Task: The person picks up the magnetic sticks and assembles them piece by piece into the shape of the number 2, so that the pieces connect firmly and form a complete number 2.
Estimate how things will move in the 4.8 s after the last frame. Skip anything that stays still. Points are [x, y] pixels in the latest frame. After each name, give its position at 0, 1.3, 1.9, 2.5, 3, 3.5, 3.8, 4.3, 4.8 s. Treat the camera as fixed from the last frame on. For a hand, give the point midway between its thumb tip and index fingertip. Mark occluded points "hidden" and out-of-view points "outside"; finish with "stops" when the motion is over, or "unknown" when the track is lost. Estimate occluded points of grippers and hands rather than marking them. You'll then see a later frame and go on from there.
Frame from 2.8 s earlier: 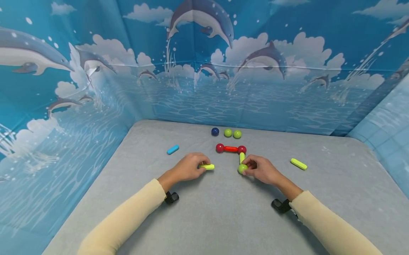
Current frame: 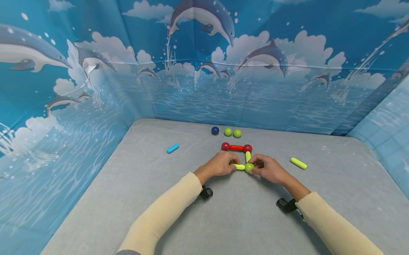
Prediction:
green magnetic ball: [228, 132] [228, 132] [225, 137] [213, 132] [198, 139] [197, 144] [201, 150] [214, 162] [219, 163]
left hand: [244, 167] [231, 133] [230, 136] [221, 131] [207, 139] [206, 145] [209, 149] [221, 162] [226, 163]

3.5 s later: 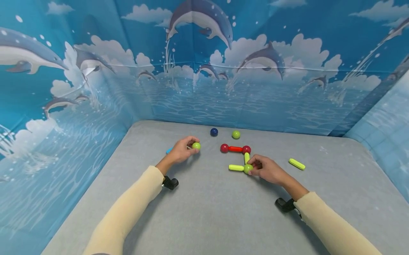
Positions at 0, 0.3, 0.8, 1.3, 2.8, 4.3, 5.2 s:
green magnetic ball: [196, 146] [200, 151] [213, 164] [218, 164] [223, 166] stops
left hand: [205, 146] [208, 151] [220, 164] [225, 165] [229, 163] [183, 147] [181, 151]

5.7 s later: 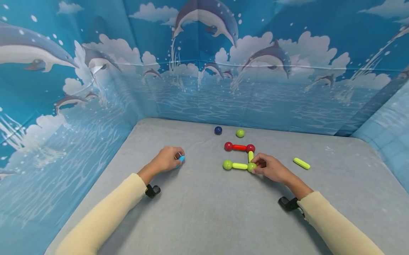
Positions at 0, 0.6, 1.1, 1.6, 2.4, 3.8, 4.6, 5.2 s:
light blue magnetic stick: [181, 159] [194, 174] [212, 176] [223, 176] stops
left hand: [190, 159] [204, 171] [220, 171] [230, 172] [233, 172] [217, 141] [225, 132] [221, 135]

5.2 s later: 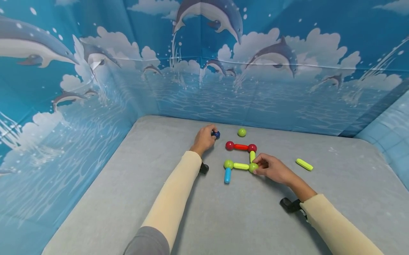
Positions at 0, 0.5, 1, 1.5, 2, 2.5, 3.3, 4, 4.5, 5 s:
dark blue magnetic ball: [216, 135] [217, 136] [217, 144] [216, 164] [212, 174] [219, 188] [222, 188] [223, 187] stops
left hand: [222, 134] [224, 135] [225, 144] [225, 163] [221, 174] [226, 188] [230, 188] stops

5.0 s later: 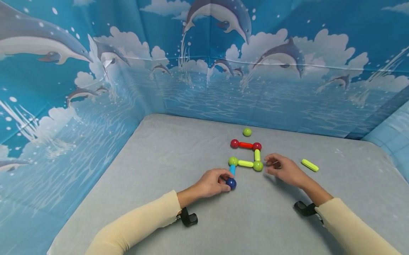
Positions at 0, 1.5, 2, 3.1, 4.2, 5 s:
lime yellow magnetic stick: [310, 165] [304, 169] [284, 179] [248, 184] stops
right hand: [271, 164] [305, 169] [285, 180] [250, 186] [257, 149] [254, 133]

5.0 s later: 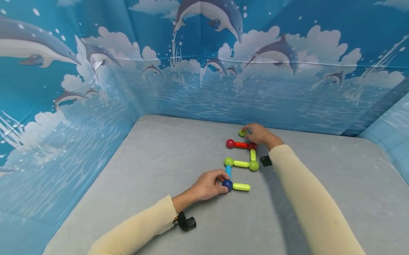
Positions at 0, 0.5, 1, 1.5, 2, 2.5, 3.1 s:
green magnetic ball: [243, 132] [247, 137] [252, 133] [272, 166] [273, 183] [264, 186] hidden
right hand: [250, 132] [254, 136] [256, 132] [275, 166] [278, 184] [270, 187] unknown

